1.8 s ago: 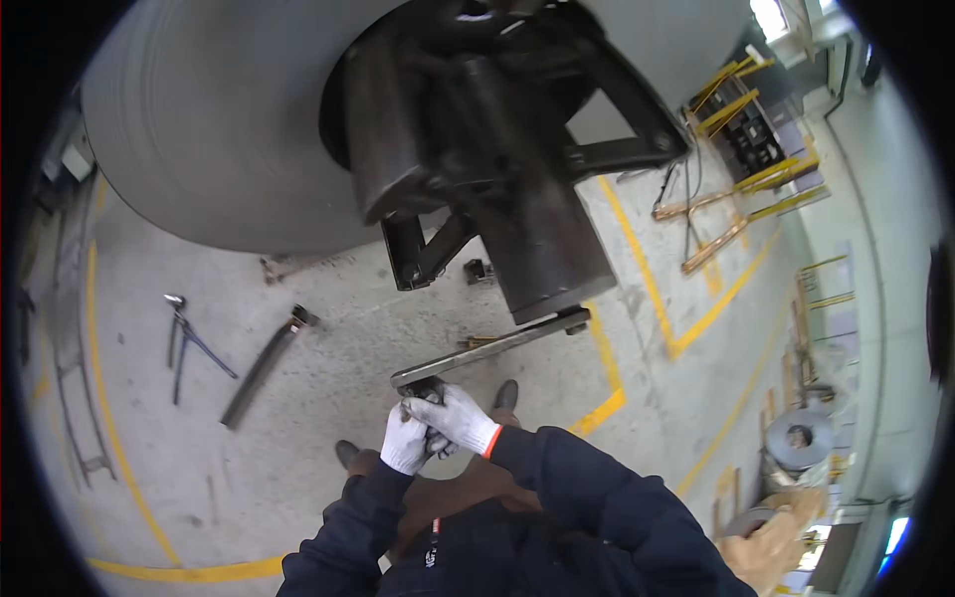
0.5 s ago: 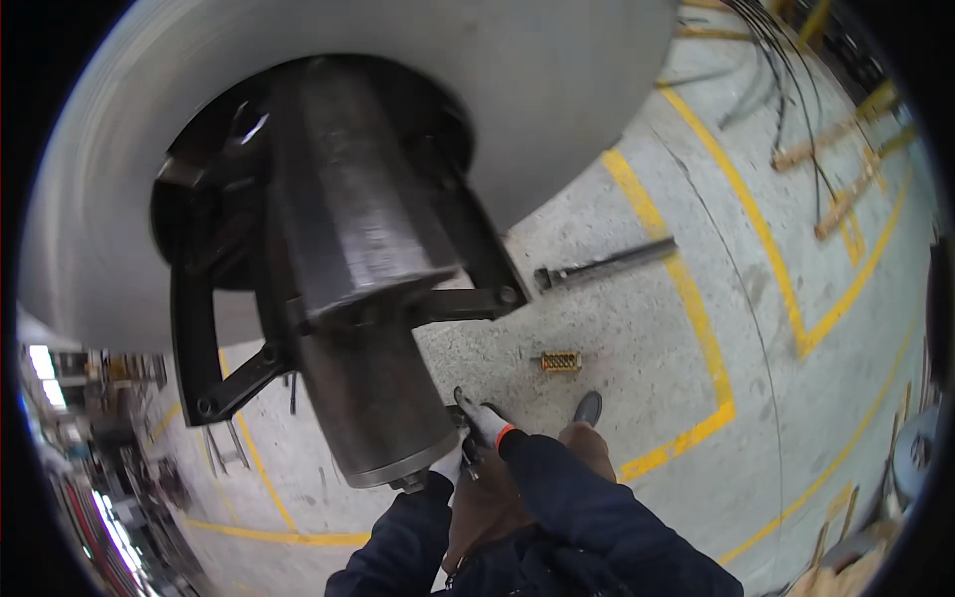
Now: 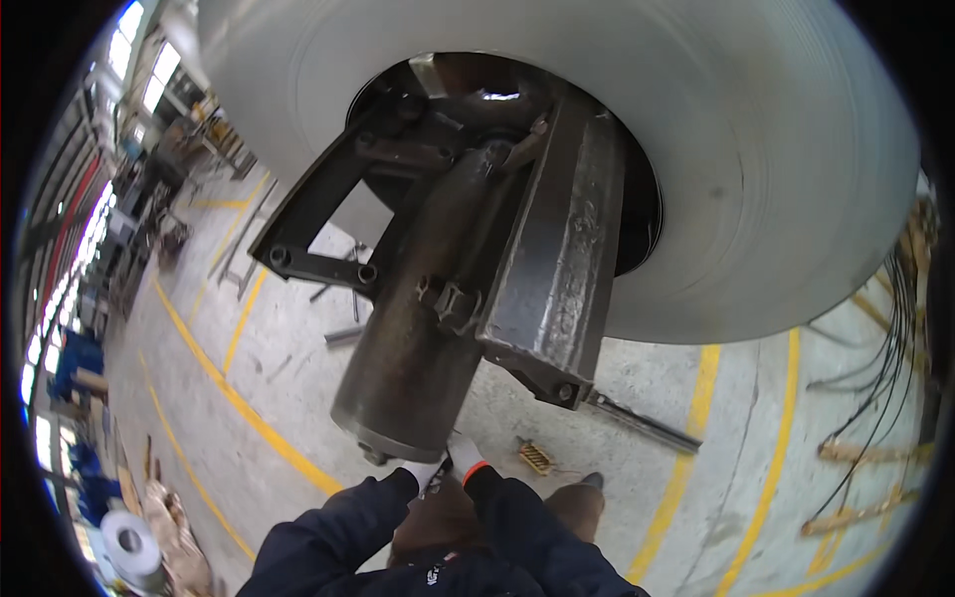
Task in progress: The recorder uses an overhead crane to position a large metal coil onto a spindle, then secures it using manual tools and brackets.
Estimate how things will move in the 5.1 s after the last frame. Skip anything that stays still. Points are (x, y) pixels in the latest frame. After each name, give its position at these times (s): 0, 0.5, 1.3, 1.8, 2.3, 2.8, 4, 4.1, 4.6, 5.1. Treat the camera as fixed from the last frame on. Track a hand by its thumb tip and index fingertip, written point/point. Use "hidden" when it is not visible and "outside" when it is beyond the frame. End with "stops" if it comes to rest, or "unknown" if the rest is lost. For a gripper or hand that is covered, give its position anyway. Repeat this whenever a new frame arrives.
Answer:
L-shaped metal crank handle: (434, 478) (462, 469) (446, 464) (446, 453) (418, 416) (414, 392) (404, 391) stops
long steel bracket with clamp end: (346, 336) (346, 336) (346, 336) (346, 336) (346, 336) (397, 321) (336, 350) (352, 352) (378, 350) (379, 338)
left hand: (445, 453)/(444, 463) (576, 521)/(559, 553) (535, 528)/(541, 532) (329, 462)/(326, 466) (327, 394)/(325, 390) (376, 323)/(381, 313) (329, 366)/(338, 360) (346, 364)/(357, 358) (361, 348)/(372, 341) (371, 331)/(380, 325)
right hand: (438, 444)/(433, 434) (563, 536)/(558, 503) (473, 489)/(492, 475) (447, 440)/(455, 435) (426, 414)/(436, 414) (417, 391)/(425, 404) (346, 383)/(350, 365) (361, 376)/(363, 360) (377, 367)/(380, 357) (372, 355)/(388, 347)

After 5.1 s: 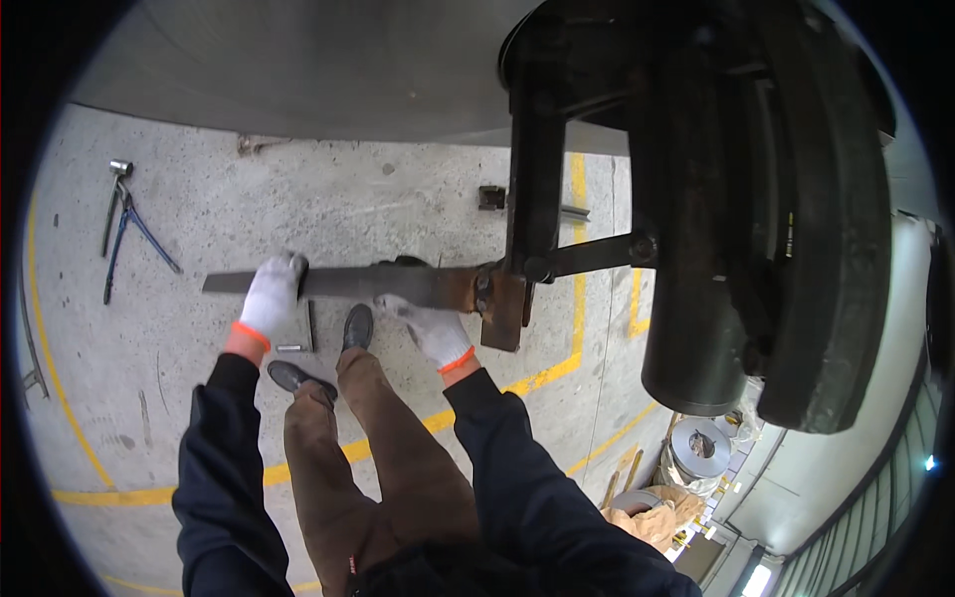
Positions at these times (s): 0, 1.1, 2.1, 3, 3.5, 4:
long steel bracket with clamp end: (376, 284) (388, 183) (398, 187) (388, 149) (367, 164) (358, 181)
left hand: (294, 277)/(300, 258) (307, 194)/(307, 183) (311, 195)/(312, 184) (313, 172)/(307, 152) (157, 121)/(159, 115) outside
right hand: (381, 315)/(384, 285) (409, 200)/(406, 155) (463, 218)/(469, 201) (460, 175)/(462, 155) (487, 166)/(493, 156) (493, 191)/(502, 177)

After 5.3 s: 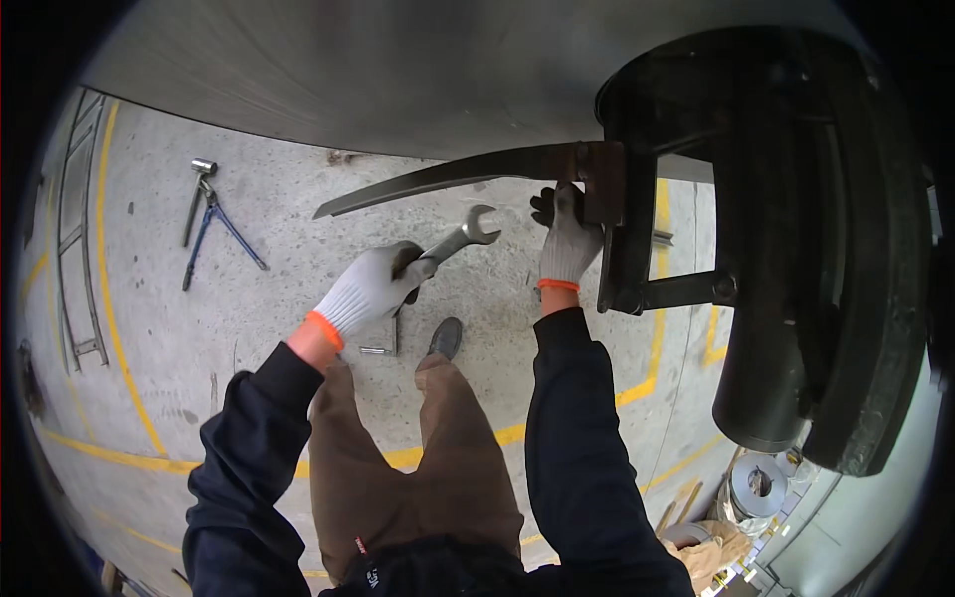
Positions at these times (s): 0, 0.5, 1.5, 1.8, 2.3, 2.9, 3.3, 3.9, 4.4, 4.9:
long steel bracket with clamp end: (470, 169) (465, 188) stops
long steel bracket with clamp end: (661, 237) (661, 237) (661, 237) (661, 237) (661, 237) (661, 237) (661, 237) (661, 237) (603, 231) (665, 289)
silver open-end wrench: (439, 254) (514, 203) (493, 248) (522, 258) (530, 276) (354, 449) (480, 522) hidden hidden (642, 384)
left hand: (430, 262)/(418, 275) (532, 209)/(502, 211) (531, 242)/(508, 266) (558, 232)/(539, 258) (542, 273)/(528, 277) (369, 451)/(352, 461) (497, 526)/(482, 532) (614, 519)/(606, 531) (611, 528)/(603, 540) (656, 381)/(647, 387)
right hand: (565, 188)/(568, 180) (600, 314)/(606, 287) (608, 180)/(665, 180) (603, 179)/(660, 179) (600, 183)/(663, 177) (613, 413)/(611, 401) (690, 375)/(690, 362) (660, 277)/(665, 260) (640, 245)/(640, 235) (694, 321)/(694, 309)

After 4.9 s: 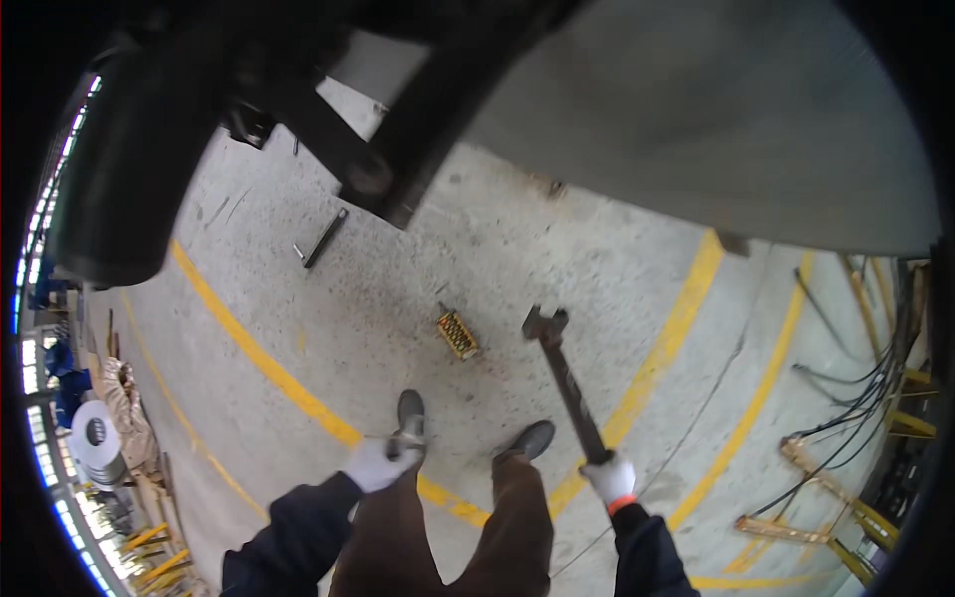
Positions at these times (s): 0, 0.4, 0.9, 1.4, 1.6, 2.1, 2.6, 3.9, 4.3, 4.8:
long steel bracket with clamp end: (573, 396) (628, 549) hidden hidden hidden hidden hidden hidden hidden hidden
silver open-end wrench: (401, 443) (541, 525) hidden hidden hidden hidden hidden hidden hidden hidden
left hand: (417, 457)/(409, 458) (585, 509)/(558, 527) unknown
right hand: (584, 469)/(602, 458) outside unknown

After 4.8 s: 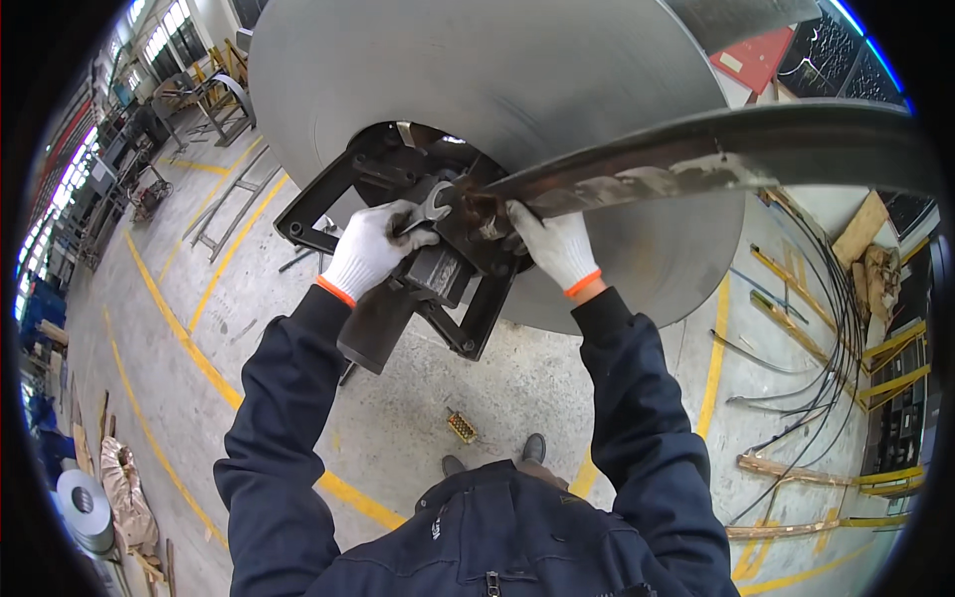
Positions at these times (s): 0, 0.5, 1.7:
long steel bracket with clamp end: (664, 161) (665, 155) (644, 151)

